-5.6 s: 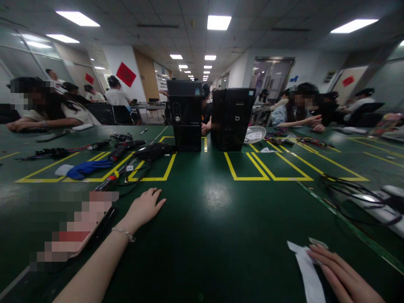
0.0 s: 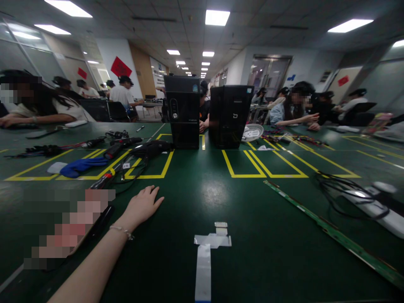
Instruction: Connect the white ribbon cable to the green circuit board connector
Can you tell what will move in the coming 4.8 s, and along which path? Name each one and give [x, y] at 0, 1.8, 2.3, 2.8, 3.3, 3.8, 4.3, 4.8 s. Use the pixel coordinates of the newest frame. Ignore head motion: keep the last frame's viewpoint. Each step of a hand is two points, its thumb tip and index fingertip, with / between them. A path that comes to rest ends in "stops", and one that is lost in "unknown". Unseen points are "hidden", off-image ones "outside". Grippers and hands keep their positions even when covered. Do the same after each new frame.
long green circuit board: hidden hidden hidden [277, 218] [247, 209] [231, 208] [229, 208] [224, 208]

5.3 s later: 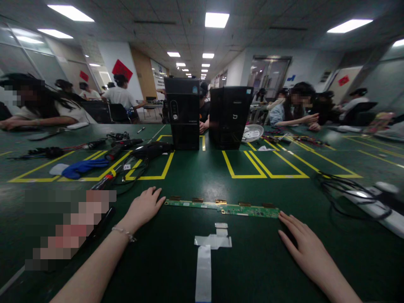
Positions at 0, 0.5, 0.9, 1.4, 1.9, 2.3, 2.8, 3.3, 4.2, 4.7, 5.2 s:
white ribbon cable: [205, 255] [205, 255] [205, 255] [205, 255] [205, 255] [205, 255] [205, 255] [205, 255] [201, 240] [200, 231] [199, 232]
long green circuit board: [221, 208] [213, 207] [208, 207] [205, 206] [207, 206] [202, 206] [199, 206] [195, 206] stops
left hand: [163, 197]/[160, 189] [164, 197]/[160, 189] [164, 198]/[160, 190] [164, 197]/[160, 189] [164, 198]/[160, 190] [165, 197]/[161, 189] [164, 198]/[160, 189] [164, 197]/[159, 188] [238, 260]/[230, 235] [233, 259]/[226, 228] [232, 263]/[226, 228]
right hand: [281, 233]/[278, 217] [269, 232]/[266, 214] [261, 232]/[258, 212] [261, 218]/[255, 208] [248, 189]/[243, 190] [245, 204]/[236, 205] [242, 221]/[231, 212] [238, 223]/[226, 211] [239, 212]/[229, 210] [238, 214]/[227, 209] [239, 222]/[227, 211]

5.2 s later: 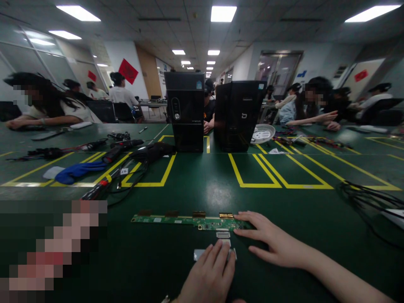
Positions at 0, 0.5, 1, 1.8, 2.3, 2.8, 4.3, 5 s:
white ribbon cable: [201, 254] [203, 253] [203, 253] [203, 252] [203, 251] [203, 251] [198, 249] [205, 268]
left hand: outside/[235, 254] outside/[233, 250] [244, 298]/[231, 249] [241, 294]/[232, 247] [245, 295]/[230, 247] [244, 288]/[231, 246] [243, 282]/[238, 246] [166, 212]/[166, 196]

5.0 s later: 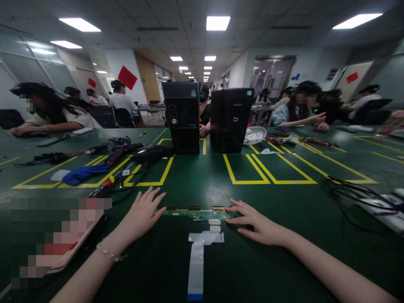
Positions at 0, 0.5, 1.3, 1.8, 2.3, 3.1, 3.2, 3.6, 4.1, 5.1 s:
left hand: [164, 206]/[165, 193] [155, 207]/[152, 195] [141, 193]/[142, 193] [146, 194]/[146, 193] [147, 195]/[148, 193] [148, 195]/[148, 193] stops
right hand: [239, 231]/[227, 222] [245, 222]/[237, 199] [247, 211]/[238, 200] [252, 201]/[244, 198] [251, 203]/[243, 198] [253, 205]/[244, 198] [252, 205]/[243, 198] [252, 206]/[243, 198] [250, 205]/[242, 197] [232, 229]/[219, 221]

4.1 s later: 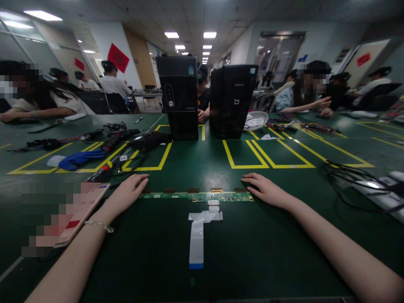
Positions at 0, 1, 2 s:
right hand: [248, 187]/[241, 180] [230, 209]/[218, 202] [240, 211]/[227, 204]

